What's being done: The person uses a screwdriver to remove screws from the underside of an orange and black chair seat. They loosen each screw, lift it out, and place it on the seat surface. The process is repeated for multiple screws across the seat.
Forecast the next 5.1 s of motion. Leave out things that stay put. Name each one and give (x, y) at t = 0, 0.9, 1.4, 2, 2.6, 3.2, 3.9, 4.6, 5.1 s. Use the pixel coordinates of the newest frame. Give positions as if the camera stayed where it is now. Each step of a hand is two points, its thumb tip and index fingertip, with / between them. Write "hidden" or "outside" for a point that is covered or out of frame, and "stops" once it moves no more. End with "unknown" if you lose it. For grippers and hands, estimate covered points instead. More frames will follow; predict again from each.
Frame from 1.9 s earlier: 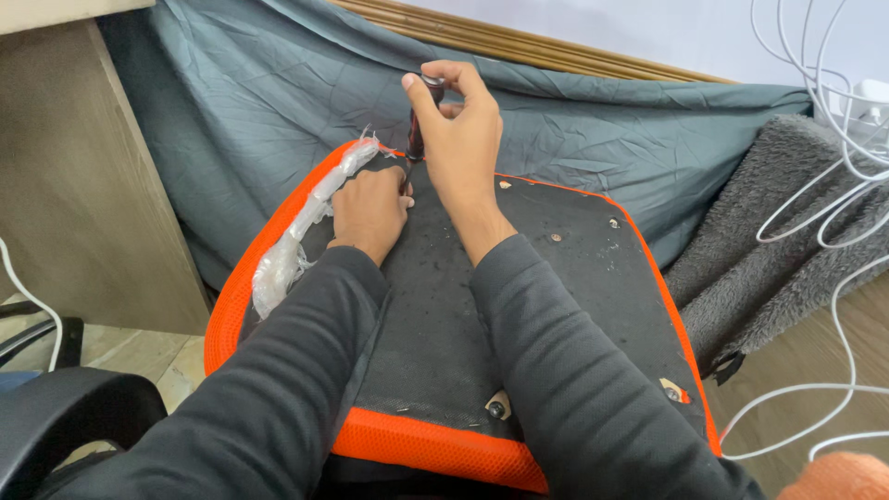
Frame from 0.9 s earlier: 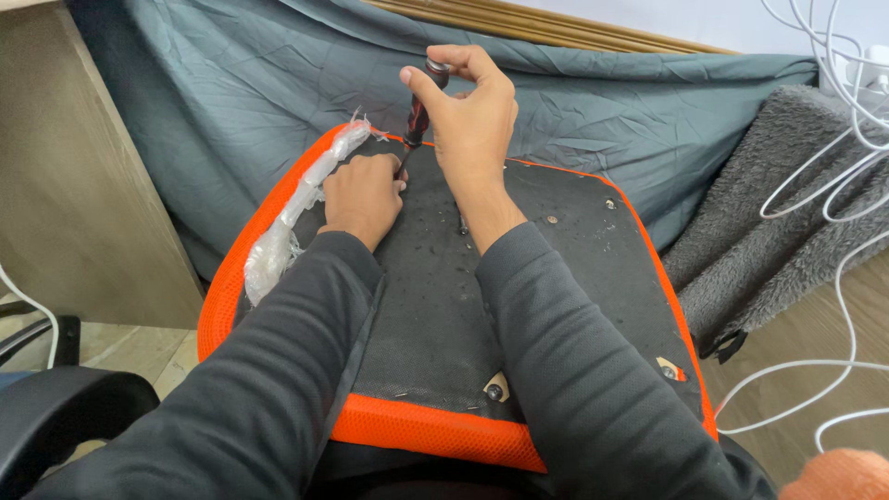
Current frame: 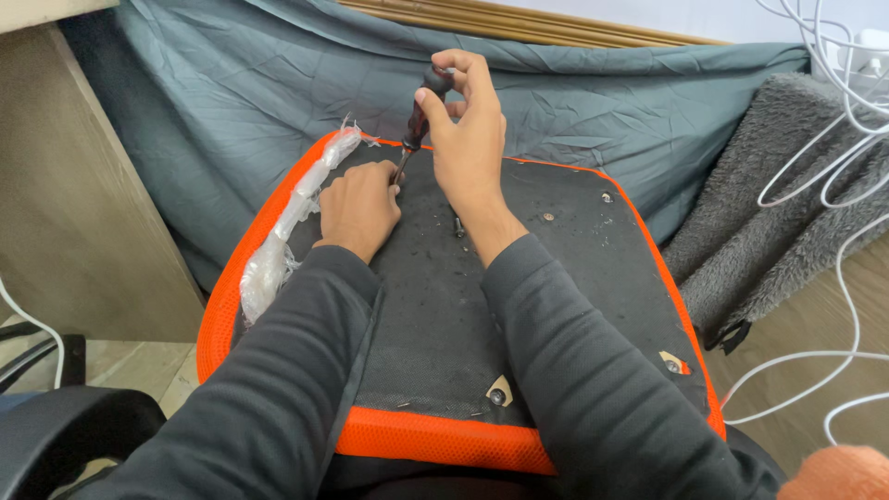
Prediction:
red and black screwdriver: (415, 129) (559, 138) (529, 158) (550, 159) (565, 158) (585, 162) (569, 156) (565, 153) (609, 154)
left hand: (394, 189)/(395, 183) (403, 198)/(403, 191) (444, 202)/(439, 187) (490, 210)/(470, 188) (521, 221)/(518, 210) (515, 220)/(524, 212) (533, 221)/(529, 210) (522, 221)/(515, 214) (457, 197)/(469, 191)
right hand: (420, 93)/(439, 59) (571, 107)/(611, 76) (513, 135)/(534, 121) (540, 132)/(551, 133) (554, 137)/(568, 138) (578, 137)/(595, 132) (556, 143)/(550, 148) (543, 148)/(569, 123) (598, 144)/(603, 139)

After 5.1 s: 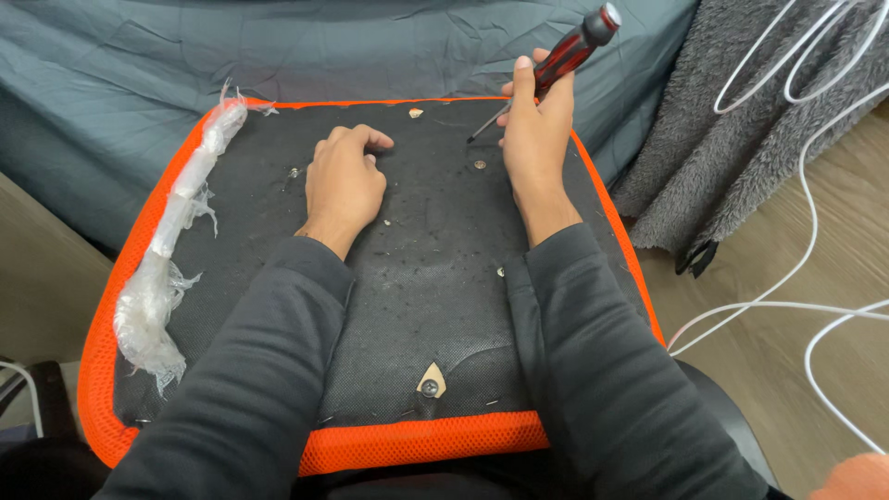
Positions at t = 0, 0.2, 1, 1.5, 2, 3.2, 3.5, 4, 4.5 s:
red and black screwdriver: (543, 76) (556, 80) (507, 68) (498, 64) (509, 60) (502, 60) (504, 67) (497, 63) (540, 67)
left hand: (371, 158)/(386, 149) (386, 147)/(389, 137) (492, 148)/(490, 136) (495, 148)/(478, 145) (488, 148)/(485, 132) (488, 154)/(481, 144) (490, 156)/(483, 138) (485, 165)/(475, 150) (482, 166)/(473, 164)
right hand: (525, 66)/(535, 57) (541, 61)/(544, 57) (478, 68)/(505, 39) (478, 75)/(511, 62) (501, 68)/(518, 48) (492, 71)/(514, 61) (485, 69)/(504, 63) (486, 64)/(501, 45) (526, 70)/(548, 55)

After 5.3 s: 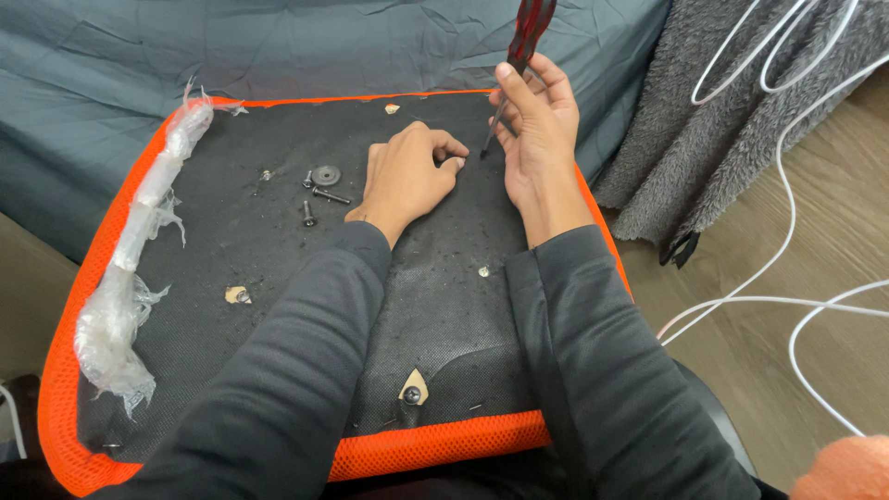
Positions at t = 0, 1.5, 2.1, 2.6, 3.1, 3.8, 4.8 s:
red and black screwdriver: (517, 64) (497, 63) (499, 65) (502, 62) (502, 62) (497, 58) (473, 66)
right hand: (502, 70)/(524, 56) (482, 76)/(501, 68) (489, 73)/(504, 68) (493, 70)/(501, 67) (488, 70)/(502, 67) (487, 65)/(492, 56) (461, 77)/(470, 62)

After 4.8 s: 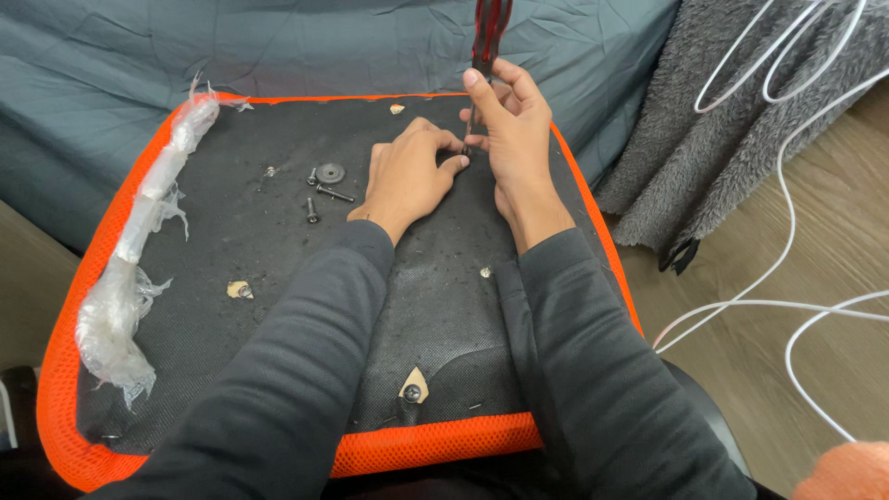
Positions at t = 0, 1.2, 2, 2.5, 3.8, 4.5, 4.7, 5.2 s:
red and black screwdriver: (482, 65) (488, 63) (493, 60) (492, 62) (496, 61) (485, 60) (493, 54) (495, 52)
right hand: (470, 77)/(480, 62) (476, 72)/(492, 52) (482, 70)/(497, 55) (480, 73)/(498, 54) (483, 70)/(500, 47) (475, 68)/(490, 43) (483, 63)/(494, 42) (488, 61)/(503, 51)

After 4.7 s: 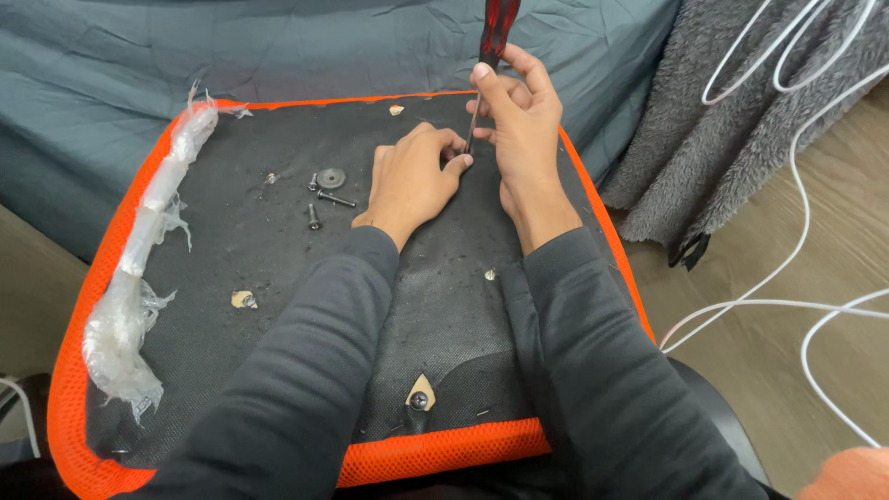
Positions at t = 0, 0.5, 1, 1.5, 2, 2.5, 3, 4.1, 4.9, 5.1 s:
red and black screwdriver: (489, 60) (491, 58) (488, 64) (489, 63) (488, 59) (511, 68) (548, 82) (510, 105) (542, 63) (533, 61)
right hand: (480, 70)/(490, 48) (484, 67)/(499, 57) (471, 71)/(482, 55) (471, 72)/(498, 60) (484, 65)/(484, 52) (522, 58)/(521, 48) (558, 68)/(547, 73) (503, 113)/(514, 110) (533, 64)/(547, 55) (523, 63)/(536, 52)

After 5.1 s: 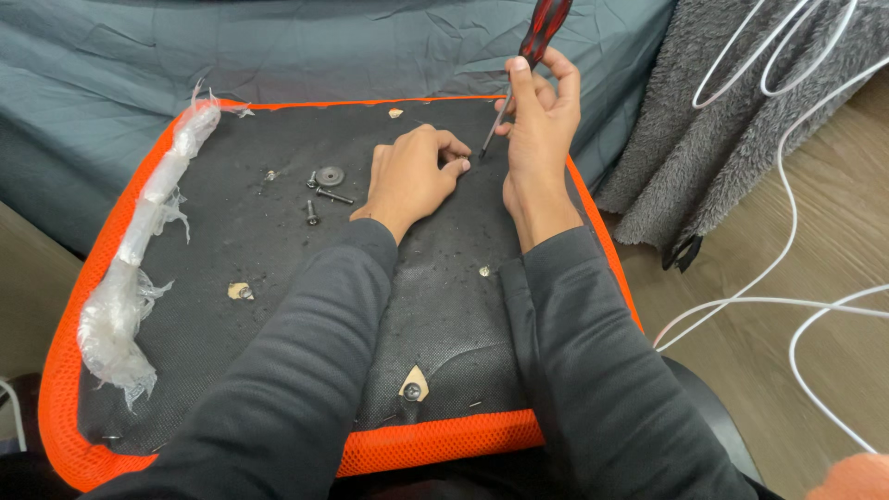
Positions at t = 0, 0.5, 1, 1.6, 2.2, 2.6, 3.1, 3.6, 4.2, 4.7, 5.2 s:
red and black screwdriver: (529, 58) (509, 58) (502, 60) (496, 62) (501, 63) (492, 59) (479, 61) (474, 52) (533, 86) (490, 137) (482, 140)
right hand: (519, 61)/(532, 50) (501, 65)/(516, 47) (494, 66)/(508, 46) (485, 70)/(502, 50) (486, 65)/(506, 56) (482, 65)/(499, 49) (463, 68)/(480, 51) (457, 67)/(483, 57) (523, 89)/(530, 95) (487, 155)/(500, 126) (481, 159)/(491, 128)

